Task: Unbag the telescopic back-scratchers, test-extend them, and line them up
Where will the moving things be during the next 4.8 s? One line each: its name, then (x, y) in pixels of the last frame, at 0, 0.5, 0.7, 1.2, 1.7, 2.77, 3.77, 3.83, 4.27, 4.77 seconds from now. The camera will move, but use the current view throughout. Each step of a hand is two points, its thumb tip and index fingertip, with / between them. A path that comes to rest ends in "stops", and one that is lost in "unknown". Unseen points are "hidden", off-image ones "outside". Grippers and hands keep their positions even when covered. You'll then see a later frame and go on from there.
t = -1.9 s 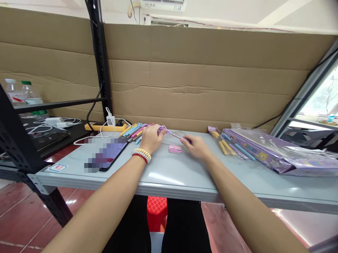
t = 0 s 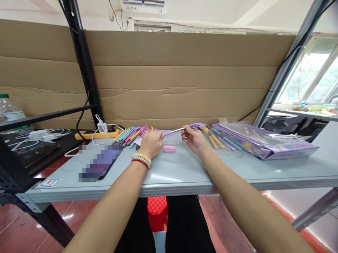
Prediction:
purple telescopic back-scratcher: (182, 129) (175, 133) (172, 133) (172, 136) (172, 136) (184, 133) (175, 137) (175, 136) (166, 133) (159, 134)
purple handle grip: (167, 133) (163, 137) hidden hidden hidden (157, 138) (105, 131) (103, 131) (98, 134) (91, 137)
left hand: (161, 136)/(163, 137) (166, 137)/(163, 138) (163, 136)/(166, 134) (168, 137)/(164, 139) (167, 138)/(163, 140) (164, 137)/(154, 140) (121, 126)/(122, 131) (120, 126)/(119, 132) (101, 127)/(92, 136) (89, 129)/(82, 139)
right hand: (186, 126)/(184, 128) (178, 128)/(178, 134) (175, 130)/(173, 135) (174, 132)/(173, 139) (174, 132)/(172, 141) (231, 123)/(223, 130) (250, 130)/(238, 135) (250, 132)/(237, 136) (243, 130)/(234, 134) (222, 127)/(221, 130)

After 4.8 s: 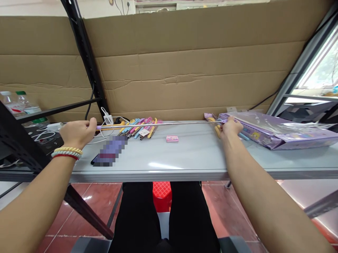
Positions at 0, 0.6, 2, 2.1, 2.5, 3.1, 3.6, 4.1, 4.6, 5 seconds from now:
purple telescopic back-scratcher: (162, 124) (184, 121) (157, 123) (165, 122) (180, 123) (183, 124) (184, 125) (184, 125) (185, 125) (188, 123)
purple handle grip: (97, 128) hidden (118, 127) (138, 124) (152, 125) (171, 127) (170, 128) (172, 127) (174, 130) (176, 129)
left hand: (95, 121)/(90, 130) (170, 115)/(163, 123) (113, 123)/(109, 131) (134, 119)/(130, 127) (167, 121)/(163, 129) (169, 129)/(169, 128) (169, 130)/(166, 132) (169, 128)/(168, 129) (173, 133)/(174, 131) (177, 131)/(177, 130)
right hand: (228, 116)/(227, 119) (193, 112)/(193, 121) (198, 111)/(199, 119) (191, 114)/(193, 122) (187, 117)/(191, 124) (191, 121)/(192, 121) (193, 121)/(196, 118) (194, 122)/(196, 118) (189, 122)/(190, 119) (183, 125)/(182, 126)

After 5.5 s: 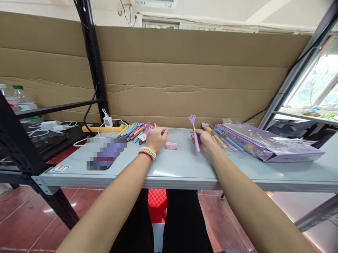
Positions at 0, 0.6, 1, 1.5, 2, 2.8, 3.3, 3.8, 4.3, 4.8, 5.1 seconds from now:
purple telescopic back-scratcher: (194, 131) (190, 138) (176, 131) (193, 123) (188, 123) (192, 128) (193, 128) (196, 133) (206, 121) (208, 122) (209, 119)
purple handle grip: (196, 141) (199, 150) (187, 137) (178, 135) (175, 133) (178, 134) (177, 134) (172, 137) (175, 134) hidden hidden
left hand: (167, 129)/(167, 134) (163, 135)/(164, 136) (165, 132)/(163, 124) (181, 137)/(182, 134) (182, 138)/(178, 138) (188, 138)/(175, 143) (190, 141)/(174, 143) (177, 142)/(167, 142) (174, 136)/(172, 137) (175, 144)/(175, 138) (177, 141)/(176, 136)
right hand: (194, 130)/(192, 132) (188, 141)/(187, 141) (182, 139)/(180, 138) (185, 127)/(185, 128) (179, 115)/(189, 124) (183, 120)/(197, 126) (186, 120)/(197, 127) (208, 123)/(216, 130) (184, 119)/(189, 130) (180, 123)/(190, 132) (178, 124)/(190, 131)

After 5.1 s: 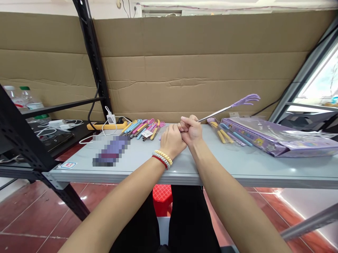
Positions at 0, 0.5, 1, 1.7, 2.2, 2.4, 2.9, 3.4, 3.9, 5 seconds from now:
purple telescopic back-scratcher: (215, 113) (213, 114) (247, 140) (233, 182) (253, 174) (261, 170) (233, 116) (217, 123) (206, 122) (194, 129)
purple handle grip: hidden hidden hidden (175, 216) (134, 205) (148, 177) (155, 122) (142, 120) hidden hidden
left hand: (181, 137)/(180, 131) (182, 140)/(180, 138) (186, 165)/(185, 168) (176, 243)/(169, 233) (135, 206)/(127, 216) (151, 178)/(154, 182) (160, 122)/(160, 122) (141, 122)/(140, 118) (166, 120)/(165, 121) (172, 131)/(172, 132)
right hand: (182, 119)/(194, 126) (184, 122)/(196, 126) (198, 145)/(214, 153) (190, 188)/(206, 200) unknown

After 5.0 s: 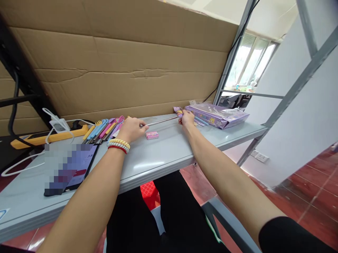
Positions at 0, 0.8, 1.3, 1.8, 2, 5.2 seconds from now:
purple telescopic back-scratcher: (166, 120) (156, 116) (160, 119) (153, 122) (156, 122) (149, 130)
left hand: (147, 126)/(147, 127) (141, 124)/(140, 127) (152, 124)/(148, 127) (144, 127)/(141, 129) (145, 128)/(144, 131) unknown
right hand: (183, 111)/(183, 111) (163, 112)/(162, 117) (167, 111)/(165, 116) (158, 119)/(160, 123) (161, 120)/(161, 123) unknown

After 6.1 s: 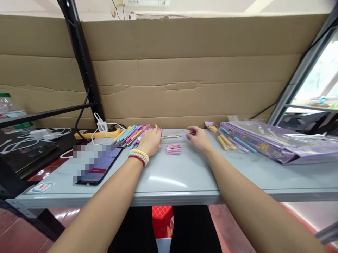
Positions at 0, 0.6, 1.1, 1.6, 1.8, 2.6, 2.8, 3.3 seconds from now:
purple telescopic back-scratcher: (176, 136) (183, 131) (139, 125) hidden hidden hidden hidden hidden
left hand: (159, 138)/(159, 138) (165, 138)/(166, 141) (134, 131)/(134, 135) (152, 134)/(151, 128) (169, 154)/(168, 142) (173, 152)/(171, 151) (171, 152)/(172, 151) (162, 147)/(159, 144)
right hand: (186, 134)/(185, 131) (188, 123)/(192, 124) (175, 144)/(178, 147) (172, 150)/(172, 142) (173, 156)/(170, 145) (174, 154)/(170, 147) (174, 154)/(170, 150) (173, 155)/(171, 146)

